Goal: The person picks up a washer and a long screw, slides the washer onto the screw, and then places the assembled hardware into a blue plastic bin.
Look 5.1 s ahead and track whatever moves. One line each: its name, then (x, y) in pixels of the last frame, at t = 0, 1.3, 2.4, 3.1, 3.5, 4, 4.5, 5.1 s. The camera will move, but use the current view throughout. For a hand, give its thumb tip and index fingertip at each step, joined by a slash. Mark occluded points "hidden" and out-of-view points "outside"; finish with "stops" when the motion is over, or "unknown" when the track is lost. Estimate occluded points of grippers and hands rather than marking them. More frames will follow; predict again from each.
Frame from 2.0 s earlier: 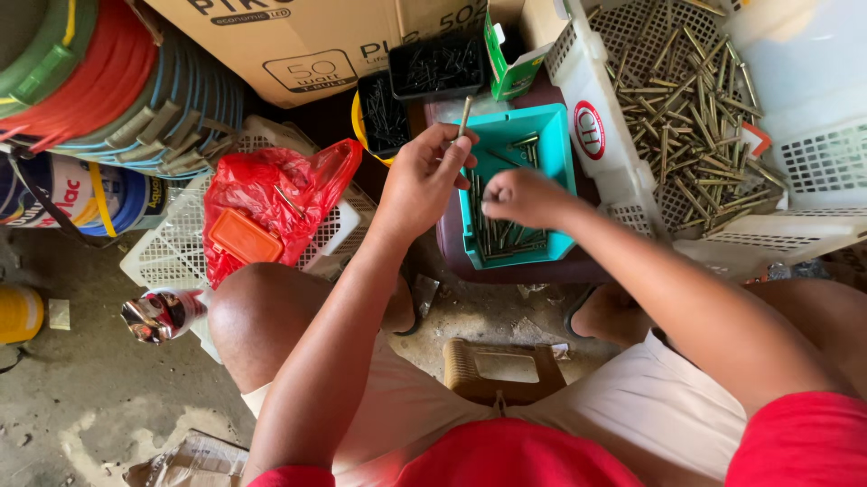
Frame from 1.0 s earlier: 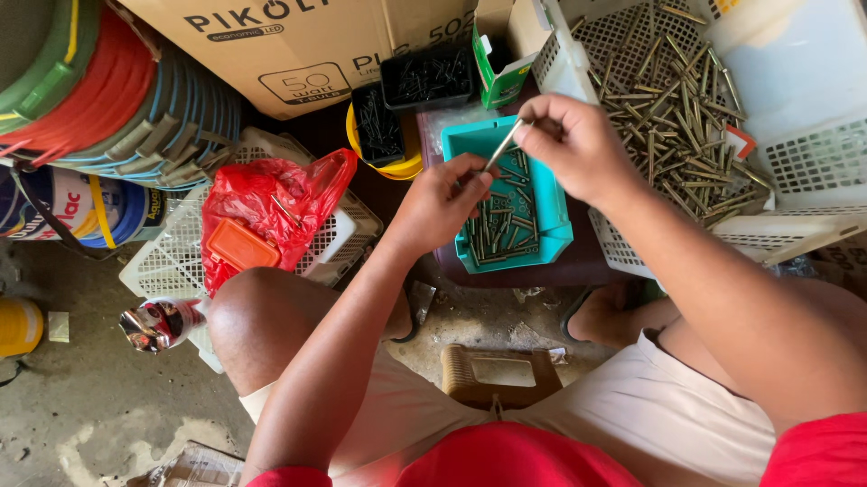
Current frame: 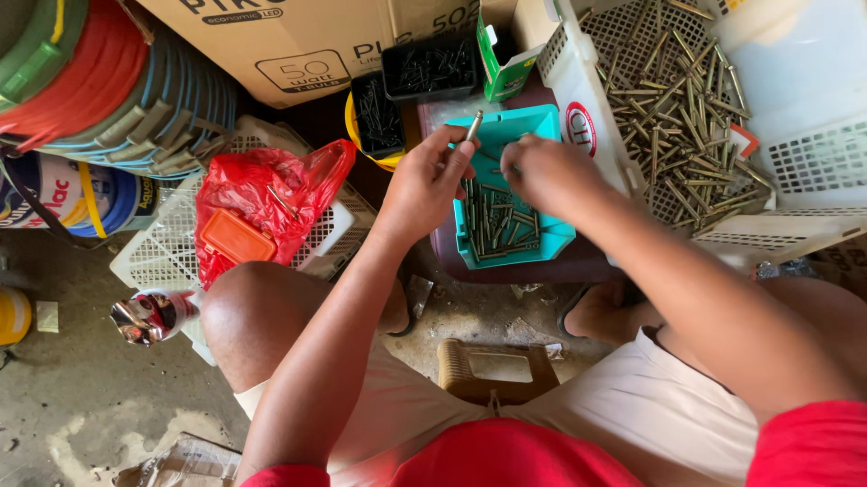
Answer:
long brass bolt: (471, 133) (470, 138) (496, 154) (497, 154) (492, 141) (502, 149) (513, 158) (507, 161)
brass anchor sleeve: (474, 127) (473, 134) (499, 151) (499, 152) (495, 138) (504, 147) (513, 157) (509, 159)
small metal washer: hidden hidden (513, 143) (510, 143) (503, 126) (513, 134) (528, 144) hidden
left hand: (467, 146)/(478, 144) (464, 153)/(474, 149) (489, 163)/(494, 153) (489, 164)/(496, 158) (484, 157)/(497, 157) (494, 166)/(503, 172) (496, 174)/(502, 165) (494, 172)/(497, 160)
right hand: (511, 172)/(508, 170) (504, 158)/(504, 165) (519, 141)/(528, 149) (519, 138)/(531, 148) (549, 126)/(532, 124) (543, 125)/(536, 99) (545, 146)/(536, 137) (532, 146)/(532, 145)

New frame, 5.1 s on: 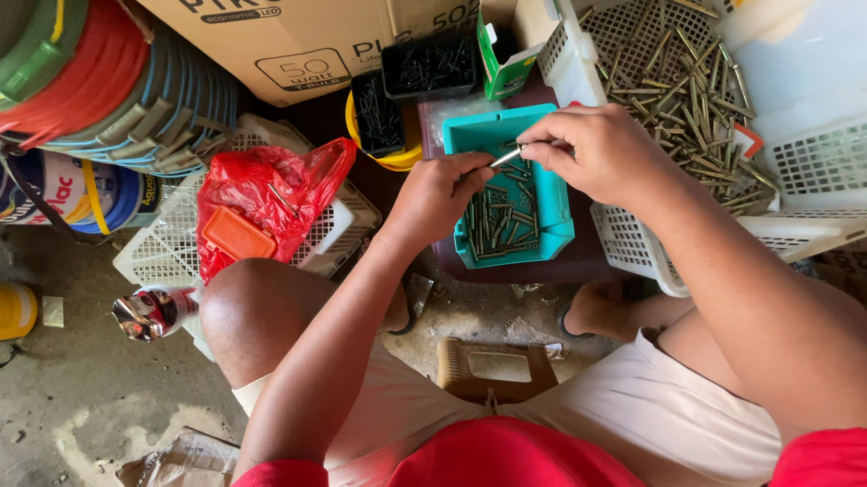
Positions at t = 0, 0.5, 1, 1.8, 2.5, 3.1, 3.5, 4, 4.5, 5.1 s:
long brass bolt: (504, 160) (499, 158) (504, 157) (510, 159) (522, 145) hidden hidden hidden hidden hidden
brass anchor sleeve: (505, 158) (500, 158) (505, 157) (512, 159) (523, 145) hidden hidden hidden hidden hidden
left hand: (491, 171)/(494, 159) (484, 164)/(489, 152) (486, 164)/(491, 154) (492, 163)/(498, 151) (508, 156)/(507, 144) (459, 108)/(461, 107) (442, 109)/(446, 112) (440, 102)/(451, 108) (443, 106)/(455, 110) (449, 110)/(457, 115)
right hand: (529, 145)/(529, 144) (522, 146)/(546, 171) (520, 127)/(534, 147) (530, 137)/(547, 164) (546, 122)/(561, 170) (721, 83)/(761, 125) (712, 90)/(770, 141) (693, 88)/(714, 101) (585, 146)/(595, 136) (511, 222)/(514, 229)

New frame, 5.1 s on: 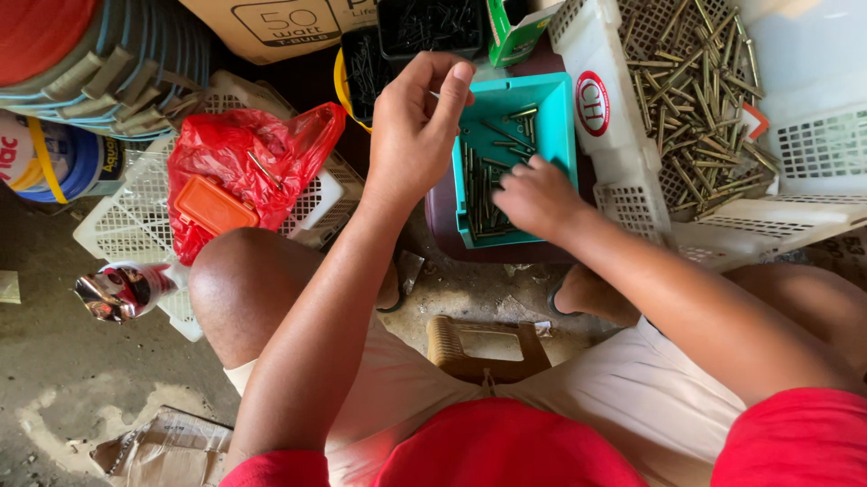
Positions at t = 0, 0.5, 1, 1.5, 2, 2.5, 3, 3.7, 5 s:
long brass bolt: hidden hidden hidden hidden hidden (499, 129) (469, 81) (479, 82) (543, 96)
left hand: (466, 71)/(471, 78) (469, 75)/(475, 79) (468, 78)/(476, 77) (467, 78)/(472, 84) (469, 83)/(473, 92) (486, 137)/(481, 112) (455, 111)/(454, 117) (463, 114)/(465, 117) (514, 114)/(528, 88)
right hand: (510, 199)/(513, 206) (498, 180)/(505, 173) (516, 142)/(512, 139) (493, 201)/(484, 172) (489, 182)/(481, 180) (512, 132)/(510, 122) (495, 207)/(521, 220) (494, 199)/(513, 196) (509, 136)/(515, 129)

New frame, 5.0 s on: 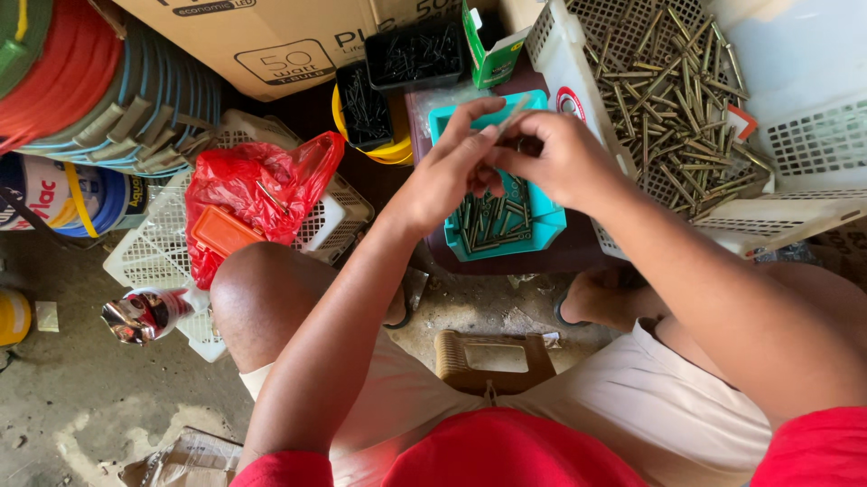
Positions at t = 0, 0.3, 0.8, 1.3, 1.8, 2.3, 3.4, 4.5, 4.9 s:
long brass bolt: (512, 115) (460, 117) (444, 96) (436, 94) (434, 93) (439, 94) (475, 144) (447, 99) (448, 98)
brass anchor sleeve: hidden hidden hidden hidden hidden hidden (485, 132) (448, 95) (449, 95)
left hand: (485, 134)/(500, 109) (473, 130)/(487, 125) (443, 117)/(469, 132) (430, 113)/(464, 122) (429, 112)/(463, 120) (432, 114)/(465, 121) (462, 124)/(487, 155) (439, 116)/(459, 119) (442, 116)/(459, 120)
right hand: (484, 154)/(489, 147) (466, 165)/(477, 157) (508, 174)/(511, 177) (487, 179)/(507, 191) (481, 190)/(483, 198) (476, 201)/(467, 190) (493, 132)/(495, 108) (499, 193)/(515, 203) (496, 205)/(501, 218)

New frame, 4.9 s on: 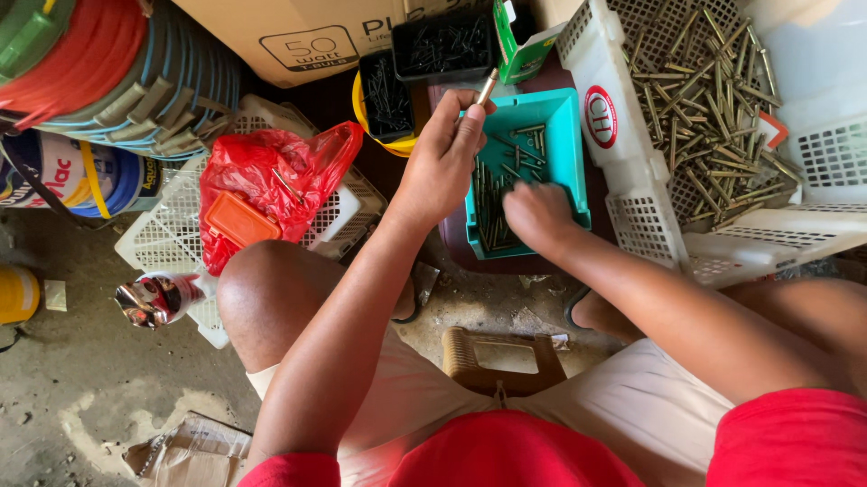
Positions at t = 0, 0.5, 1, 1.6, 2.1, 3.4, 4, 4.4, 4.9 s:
long brass bolt: (485, 92) (487, 89) (485, 84) (481, 85) (475, 87) (538, 134) (545, 130) (553, 132) (544, 150)
brass anchor sleeve: (486, 89) (489, 85) (488, 81) (484, 82) (477, 83) (538, 134) (545, 130) (552, 132) (543, 150)
small metal nut: hidden hidden hidden hidden hidden hidden (589, 112) (574, 122) (566, 143)
left hand: (477, 110)/(494, 115) (479, 107)/(495, 114) (478, 101)/(495, 107) (473, 103)/(487, 109) (462, 103)/(481, 104) (516, 128)/(531, 154) (530, 129)/(524, 165) (530, 134)/(520, 169) (525, 146)/(505, 180)
right hand: (515, 203)/(519, 217) (515, 201)/(514, 204) (513, 176)/(512, 183) (518, 147)/(516, 156) (515, 143)/(515, 150) (565, 127)/(558, 136) (590, 119)/(571, 100) (581, 129)/(567, 117) (575, 144)/(563, 133)

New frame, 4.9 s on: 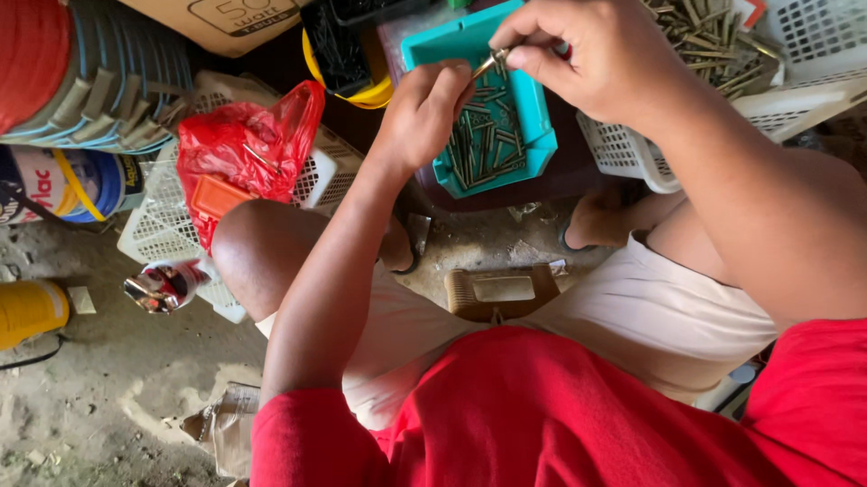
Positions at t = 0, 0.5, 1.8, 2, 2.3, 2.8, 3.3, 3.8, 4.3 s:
long brass bolt: (484, 66) (482, 70) (475, 85) (478, 86) (483, 81) stops
brass anchor sleeve: (484, 66) (482, 70) (475, 85) (478, 86) (483, 81) stops
small metal washer: (494, 57) hidden hidden (491, 76) hidden hidden hidden hidden hidden
small metal nut: (504, 54) (500, 56) (494, 69) (493, 71) hidden hidden hidden hidden hidden
left hand: (464, 66)/(452, 106) (463, 66)/(452, 106) (456, 79)/(454, 122) (454, 83)/(454, 121) (457, 76)/(464, 112) (459, 79)/(462, 100) (458, 80)/(463, 89) (463, 82)/(466, 84) (461, 78)/(467, 81)
right hand: (514, 54)/(499, 44) (502, 55)/(500, 46) (494, 69)/(492, 69) (494, 64)/(491, 65) (496, 47)/(520, 82) (494, 40)/(517, 85) (495, 68)/(497, 70) (496, 54)/(522, 90) (499, 55)/(513, 77)

